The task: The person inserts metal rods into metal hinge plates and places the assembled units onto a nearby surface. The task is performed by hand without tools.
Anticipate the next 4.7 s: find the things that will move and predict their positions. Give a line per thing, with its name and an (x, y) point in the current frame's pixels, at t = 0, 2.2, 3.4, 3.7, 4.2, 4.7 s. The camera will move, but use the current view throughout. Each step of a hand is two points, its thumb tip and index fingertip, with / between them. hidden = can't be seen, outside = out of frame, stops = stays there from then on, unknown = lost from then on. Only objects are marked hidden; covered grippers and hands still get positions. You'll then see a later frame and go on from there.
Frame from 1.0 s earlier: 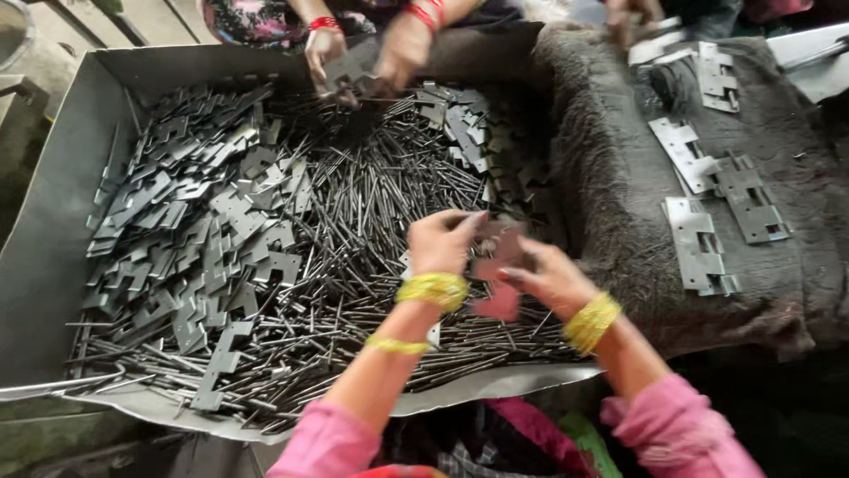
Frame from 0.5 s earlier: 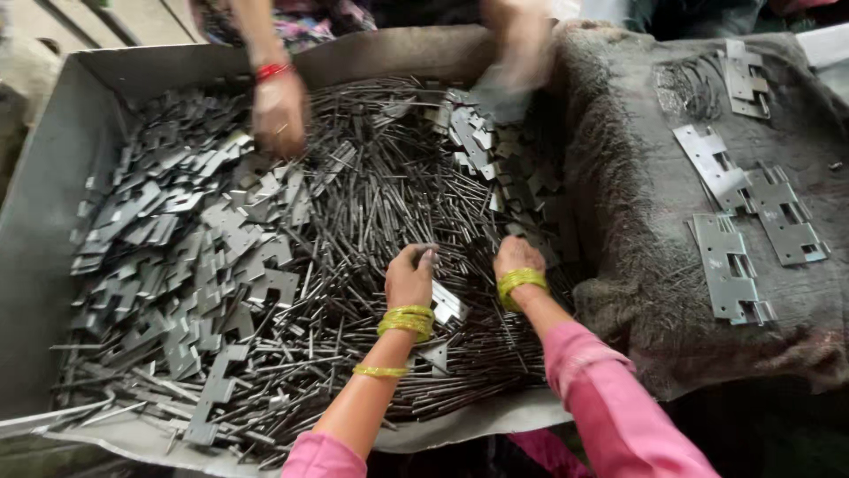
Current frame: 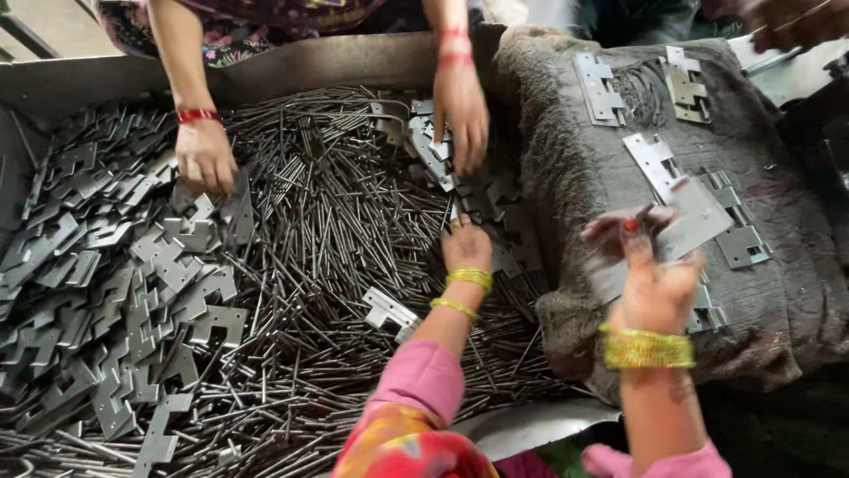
notched steel hinge plate: (683, 226) (629, 185) hidden hidden hidden hidden
notched steel hinge plate: (458, 212) (632, 170) hidden hidden hidden hidden
notched steel hinge plate: hidden (417, 318) (500, 315) (413, 361) (370, 446) (556, 162)
notched steel hinge plate: hidden hidden (448, 213) (364, 352) (367, 422) (554, 156)
thin steel rod: hidden hidden (475, 319) (403, 353) hidden hidden
left hand: (471, 232)/(472, 230) (410, 382)/(418, 380) (438, 233)/(431, 230) (356, 349)/(350, 331) (360, 411)/(366, 394) (301, 356)/(305, 347)
right hand: (624, 221)/(617, 217) (463, 296)/(447, 300) (490, 303)/(487, 294) (417, 328)/(404, 323) (383, 397)/(392, 364) (468, 171)/(472, 164)

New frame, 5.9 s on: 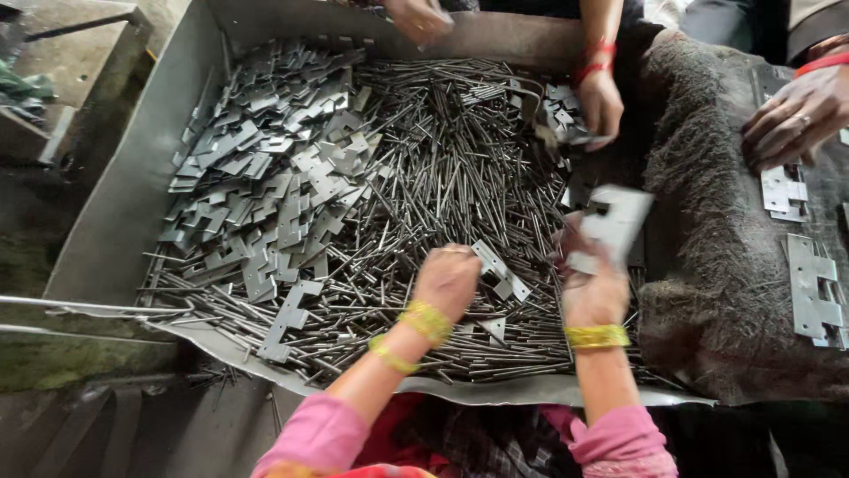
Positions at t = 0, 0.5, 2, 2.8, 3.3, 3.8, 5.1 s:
notched steel hinge plate: (500, 270) (574, 266) (492, 315) (426, 349) (728, 201) (775, 191) (775, 191)
notched steel hinge plate: (610, 226) (672, 261) (551, 315) (438, 349) (716, 209) (766, 193) (766, 193)
notched steel hinge plate: (288, 320) (288, 320) (288, 320) (288, 320) (286, 295) (493, 331) (698, 238)
thin steel rod: hidden hidden (541, 302) (453, 319) hidden hidden hidden
left hand: (470, 269)/(471, 269) (473, 267)/(471, 268) (476, 303)/(477, 289) (423, 328)/(428, 307) (278, 294)/(272, 291) (474, 315)/(465, 300) (578, 212)/(575, 211)
right hand: (608, 247)/(595, 220) (654, 283)/(652, 247) (551, 282)/(540, 284) (475, 328)/(471, 301) (709, 221)/(739, 217) (498, 293)/(483, 294) (644, 255)/(649, 256)

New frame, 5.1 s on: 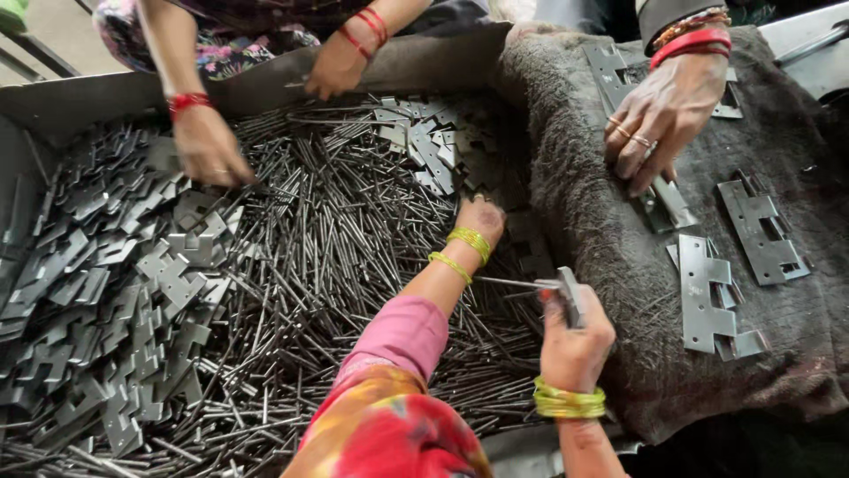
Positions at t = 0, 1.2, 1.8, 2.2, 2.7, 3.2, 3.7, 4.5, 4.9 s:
notched steel hinge plate: (570, 297) outside outside outside (646, 203) outside outside hidden hidden
notched steel hinge plate: hidden outside outside outside (646, 185) (549, 408) (549, 408) hidden hidden
notched steel hinge plate: hidden (317, 341) (317, 341) (317, 341) (317, 341) (317, 341) (331, 328) (312, 424) (381, 378)
notched steel hinge plate: hidden hidden hidden hidden (228, 363) (415, 316) (477, 287) (325, 437) (378, 392)
left hand: (494, 226)/(492, 225) (407, 353)/(424, 321) (313, 453)/(318, 422) (176, 340)/(159, 341) (203, 364)/(198, 359) (335, 383)/(350, 381) (320, 333)/(320, 325) (325, 440)/(327, 417) (185, 375)/(177, 379)
right hand: (545, 290)/(552, 288) (439, 325)/(405, 328) (331, 427)/(323, 383) (451, 370)/(460, 352) (602, 183)/(640, 167) (424, 326)/(426, 315) (478, 296)/(484, 293) (352, 373)/(353, 342) (393, 398)/(397, 381)

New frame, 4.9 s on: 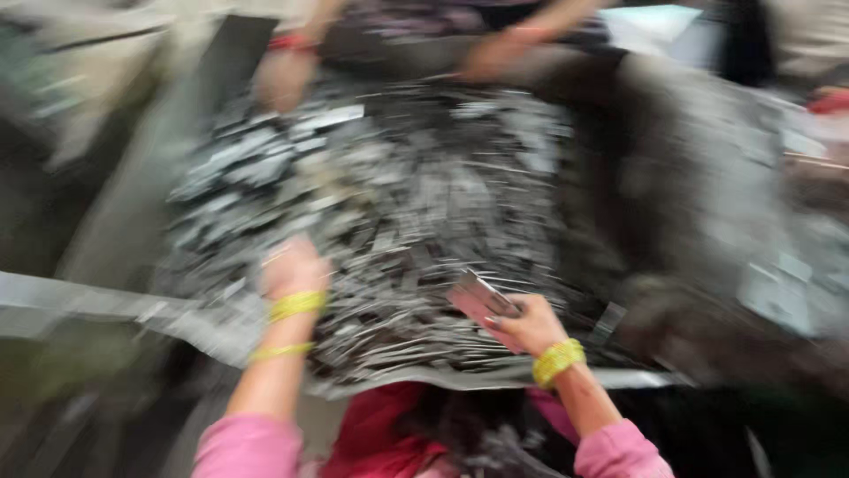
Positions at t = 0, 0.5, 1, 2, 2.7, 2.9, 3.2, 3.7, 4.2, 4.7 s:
notched steel hinge plate: (488, 299) (747, 200) (740, 190) (740, 190) (740, 190) hidden hidden hidden hidden hidden
notched steel hinge plate: (482, 309) (738, 209) (735, 207) (735, 207) (735, 207) hidden hidden hidden hidden hidden
notched steel hinge plate: hidden (365, 248) (479, 323) (615, 325) (512, 302) (450, 318) (403, 335) (650, 288) (733, 268) (834, 244)
notched steel hinge plate: hidden hidden hidden hidden (492, 314) (419, 320) (400, 324) (662, 281) (747, 260) outside
notched steel hinge plate: hidden hidden hidden hidden hidden hidden hidden hidden (494, 234) (577, 244)
thin steel rod: hidden hidden hidden (615, 309) (497, 277) (432, 287) hidden hidden hidden hidden
left hand: (317, 263)/(308, 266) (334, 261)/(329, 243) (457, 304)/(456, 304) (590, 255)/(601, 251) (490, 312)/(487, 290) (429, 329)/(418, 304) (386, 334)/(391, 312) (300, 219)/(294, 226) (446, 245)/(454, 243) (456, 287)/(468, 270)
right hand: (487, 322)/(490, 313) (734, 216)/(776, 211) (495, 327)/(476, 294) (619, 307)/(611, 297) (515, 281)/(505, 275) (444, 288)/(438, 275) (421, 336)/(414, 312) (676, 310)/(687, 298) unknown

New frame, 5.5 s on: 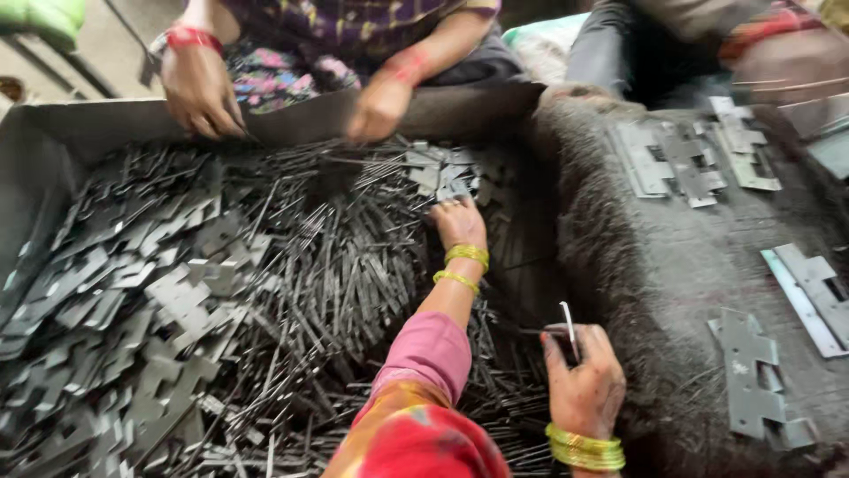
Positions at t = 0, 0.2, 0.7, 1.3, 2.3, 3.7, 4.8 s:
notched steel hinge plate: (568, 332) (579, 329) (467, 371) (385, 419) (667, 236) stops
notched steel hinge plate: hidden (441, 193) (425, 361) (378, 400) (674, 235) stops
notched steel hinge plate: hidden hidden hidden hidden (365, 474) (581, 357) (416, 415)
thin steel rod: (541, 331) (541, 346) (451, 383) hidden hidden hidden hidden
left hand: (464, 206)/(458, 199) (457, 208)/(450, 197) (401, 375)/(396, 362) (339, 467)/(339, 441) (356, 467)/(381, 461) (495, 158)/(488, 154) (327, 445)/(337, 420)
right hand: (545, 332)/(557, 330) (560, 330)/(562, 326) (469, 338)/(448, 341) (383, 410)/(378, 387) (487, 348)/(460, 357) (561, 348)/(553, 354) (407, 382)/(397, 366)

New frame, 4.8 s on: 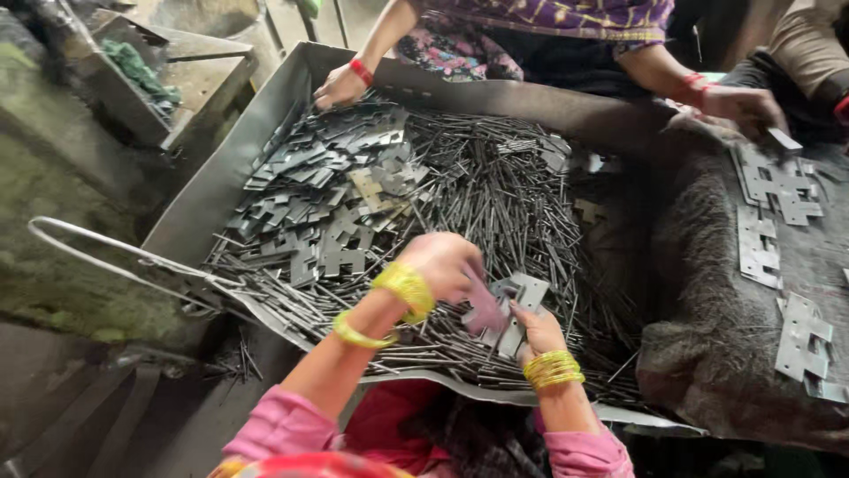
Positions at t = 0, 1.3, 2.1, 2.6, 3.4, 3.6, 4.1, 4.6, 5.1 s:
notched steel hinge plate: (520, 312) (582, 308) (839, 253) stops
notched steel hinge plate: (483, 303) (593, 303) (848, 251) stops
notched steel hinge plate: hidden (357, 230) (583, 305) (558, 330) (516, 371) (473, 362) (426, 364) (734, 272) (763, 256)
notched steel hinge plate: hidden (515, 281) (515, 281) (494, 284) (526, 337) (469, 344) (430, 353) (745, 270) (770, 255)
notched steel hinge plate: hidden hidden hidden hidden hidden hidden hidden (321, 235) (527, 304)
left hand: (466, 291)/(475, 280) (344, 266)/(357, 241) (528, 321)/(526, 305) (469, 304)/(460, 293) (527, 323)/(527, 287) (473, 341)/(462, 316) (391, 303)/(399, 296) (326, 247)/(317, 241) (501, 300)/(516, 294)
right hand: (509, 298)/(501, 289) (596, 330)/(595, 328) (624, 327)/(603, 321) (564, 305)/(580, 306) (562, 313)/(518, 303) (502, 307)/(483, 305) (444, 365)/(447, 354) (718, 295)/(743, 292) (576, 299)/(528, 305)

